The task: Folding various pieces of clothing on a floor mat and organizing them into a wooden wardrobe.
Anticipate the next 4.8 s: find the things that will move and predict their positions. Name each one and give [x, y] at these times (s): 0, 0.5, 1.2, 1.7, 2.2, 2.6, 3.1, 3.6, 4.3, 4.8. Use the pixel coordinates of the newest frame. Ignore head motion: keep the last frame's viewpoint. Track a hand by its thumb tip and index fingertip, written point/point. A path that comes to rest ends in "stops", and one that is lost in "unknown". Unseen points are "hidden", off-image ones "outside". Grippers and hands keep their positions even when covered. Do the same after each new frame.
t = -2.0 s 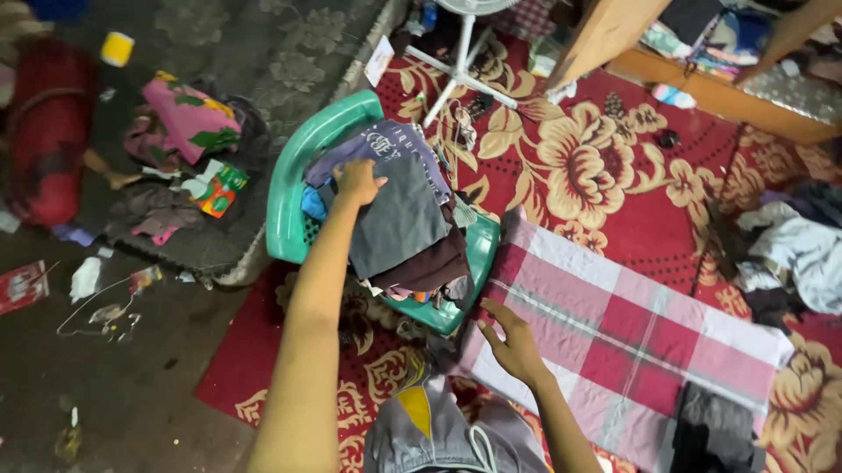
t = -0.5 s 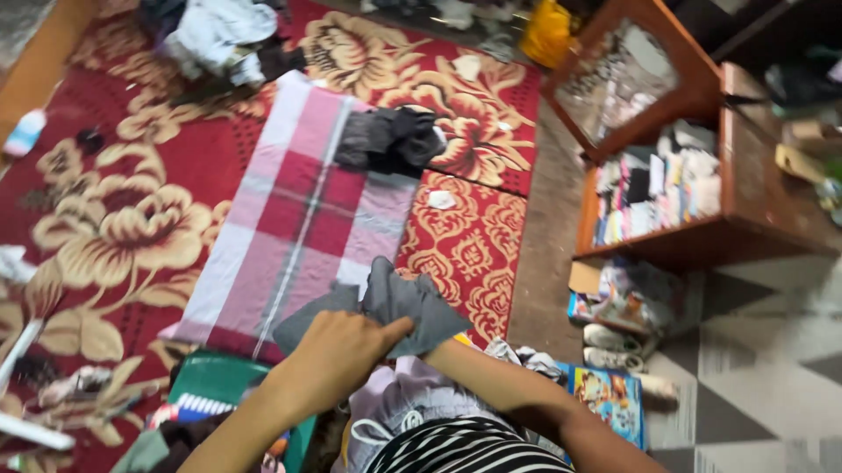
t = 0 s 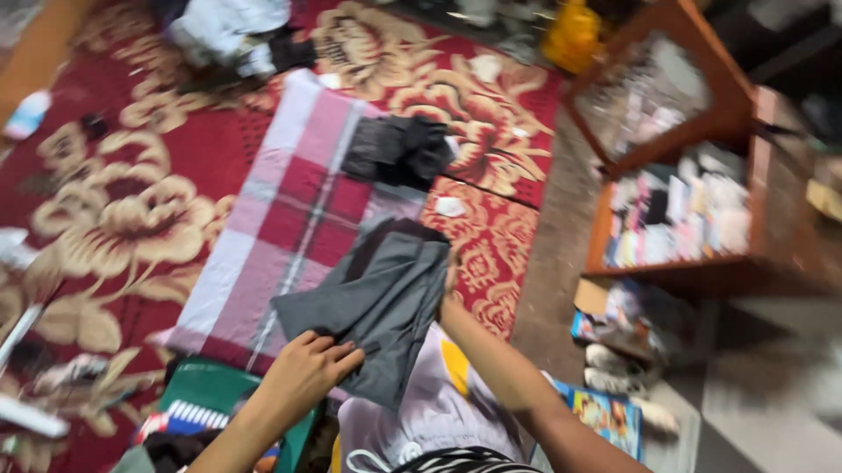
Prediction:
gray garment: [375, 309] [332, 265] [325, 265] [313, 265] [307, 266] [313, 239] [329, 241] [345, 197] [303, 124] [310, 135]
left hand: [336, 371]/[356, 351] [310, 312]/[314, 304] [311, 319]/[289, 327] [314, 319]/[289, 312] [313, 307]/[285, 300] [325, 238]/[309, 229] [334, 254]/[328, 260] [320, 228]/[308, 220] [343, 227]/[318, 222] outside
right hand: [486, 245]/[452, 236] [369, 192]/[348, 198] [367, 241]/[366, 230] [316, 287]/[302, 273] [317, 280]/[306, 264] [339, 229]/[333, 220] [365, 243]/[368, 255] [364, 181]/[355, 171] [319, 146]/[306, 126] [324, 334]/[302, 316]

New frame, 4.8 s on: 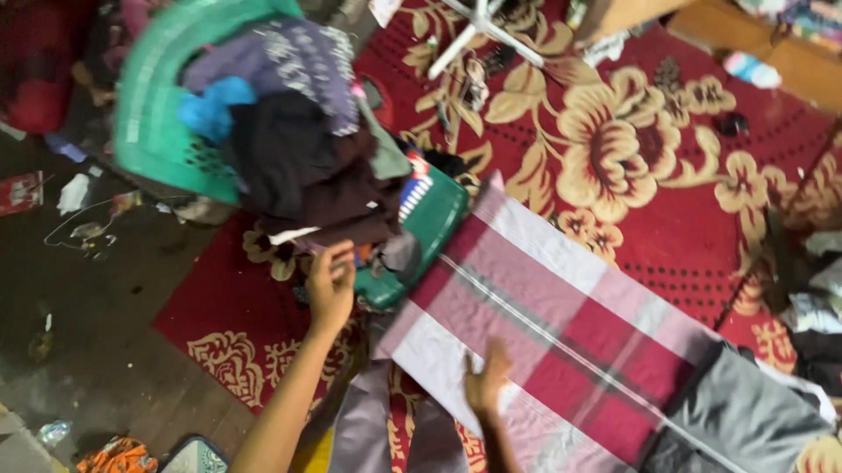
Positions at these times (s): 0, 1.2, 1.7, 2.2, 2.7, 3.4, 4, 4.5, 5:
dark brown hijab: [283, 145] [279, 194] [373, 333] [502, 467] outside outside [517, 343] [526, 331] [546, 369]
left hand: [353, 263]/[350, 245] [256, 185]/[265, 148] [435, 348]/[452, 318] [484, 433]/[477, 376] outside/[571, 472] [417, 394]/[425, 389] [437, 230]/[425, 222] [444, 250]/[429, 240] [456, 444]/[466, 436]
right hand: [467, 354]/[495, 335] [305, 304]/[337, 259] [268, 426]/[369, 382] outside outside outside [695, 376]/[706, 377] [612, 301]/[613, 294] [639, 350]/[631, 339]

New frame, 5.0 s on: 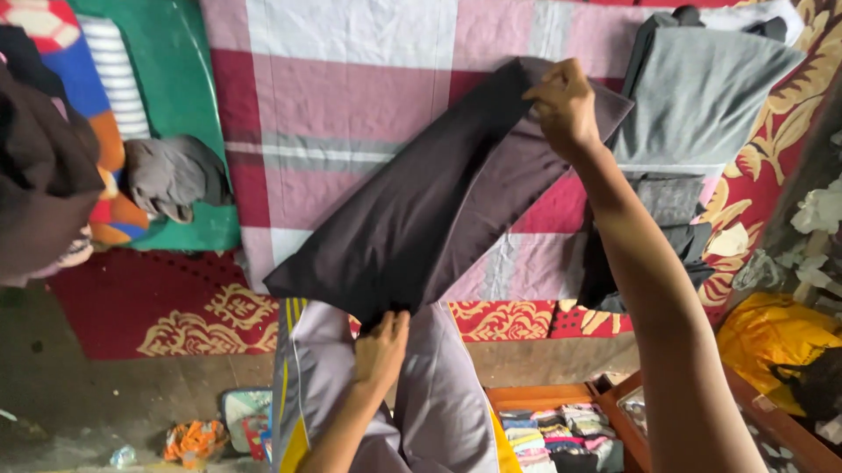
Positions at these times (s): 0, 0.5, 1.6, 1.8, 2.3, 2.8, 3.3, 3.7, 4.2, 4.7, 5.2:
dark brown hijab: [441, 204] [448, 202] [461, 201] [457, 202] [458, 198] [547, 174] [536, 155] [544, 149] [617, 120] [483, 159] [480, 169]
left hand: [395, 328]/[400, 314] [403, 323]/[406, 308] [330, 280]/[301, 274] [330, 282]/[303, 277] [323, 305]/[308, 293] [490, 177]/[494, 169] [539, 118]/[520, 119] [529, 95]/[515, 54] [571, 74]/[580, 24] [449, 198]/[422, 205] [418, 231]/[411, 222]
right hand: [545, 102]/[529, 93] [558, 127]/[538, 109] [453, 332]/[460, 328] [425, 322]/[436, 314] [393, 307]/[393, 294] [523, 235]/[505, 227] [554, 178]/[551, 181] [582, 143]/[605, 150] [670, 122]/[675, 128] [516, 226]/[520, 229] [506, 247]/[513, 233]

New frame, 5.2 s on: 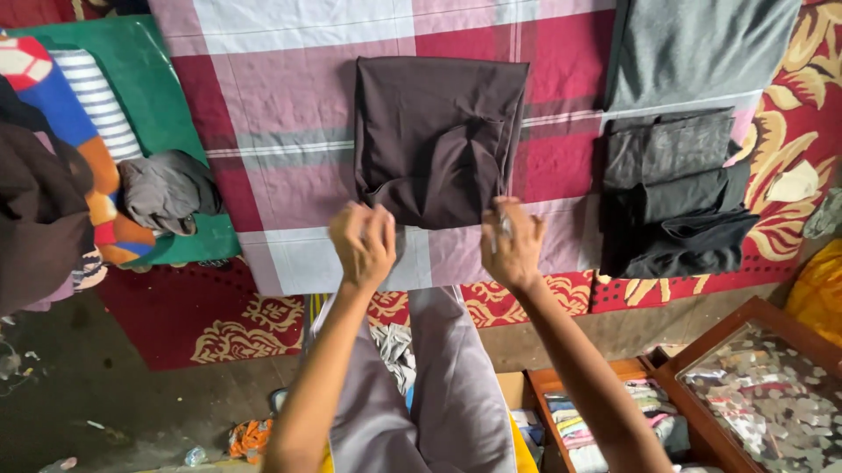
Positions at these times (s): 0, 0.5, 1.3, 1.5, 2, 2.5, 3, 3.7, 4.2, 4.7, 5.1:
dark brown hijab: [438, 142] [440, 138] [424, 124] [426, 130] [693, 153] [674, 148] [661, 142] stops
folded black garments: [678, 226] [678, 226] [678, 226] [678, 226] [678, 226] [678, 226] [678, 226] [795, 301] [546, 215] [493, 207] [493, 207]
folded dark purple garment: hidden hidden hidden hidden hidden hidden hidden [742, 249] [742, 249] [796, 246] outside
left hand: [393, 219]/[384, 210] [391, 208]/[402, 186] [378, 114]/[338, 98] [391, 127]/[359, 112] [639, 171]/[623, 139] [666, 156]/[618, 126] [640, 165]/[608, 131] [675, 250]/[661, 209] [640, 263]/[641, 241] [614, 194]/[611, 172] [495, 249]/[488, 239]
right hand: [489, 224]/[493, 207] [501, 218]/[490, 191] [497, 130]/[525, 124] [497, 133]/[504, 142] [781, 160]/[781, 152] [731, 145]/[747, 145] [733, 265]/[734, 273] [796, 345]/[788, 344] [614, 270]/[619, 271] [674, 244]/[679, 249] [697, 313]/[722, 304]

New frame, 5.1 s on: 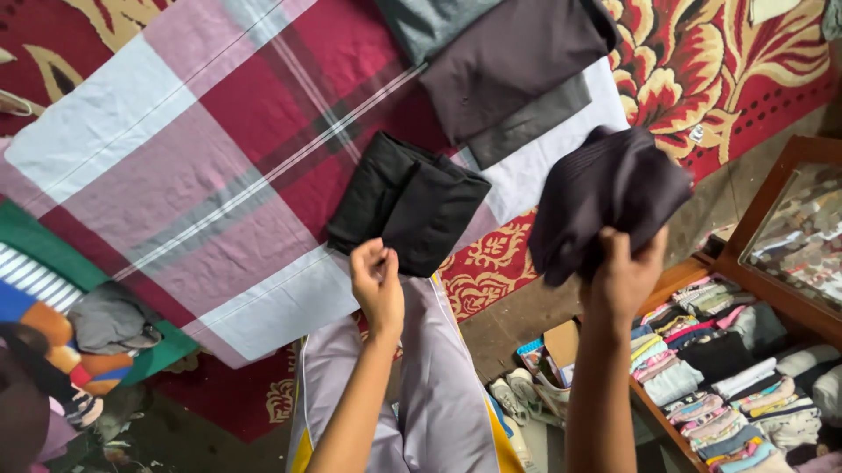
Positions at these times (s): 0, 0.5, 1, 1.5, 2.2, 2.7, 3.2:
folded black garments: [409, 205] [409, 205] [372, 196] [375, 220] [151, 267] [101, 239] hidden
folded dark purple garment: [608, 197] [388, 224] [294, 286] [220, 324] [17, 373] [41, 448] hidden
crumpled gray cloth: [113, 319] [113, 319] [113, 319] [113, 319] [146, 386] [50, 336] outside
left hand: [389, 249]/[380, 241] [394, 274]/[363, 260] [379, 247]/[325, 262] [364, 261]/[356, 253] [151, 388]/[120, 382] [66, 345]/[23, 349] outside
right hand: [605, 229]/[629, 207] [460, 242]/[473, 235] [441, 201]/[498, 180] [422, 236]/[415, 216] [193, 258]/[186, 254] [153, 294]/[127, 270] [118, 385]/[107, 367]

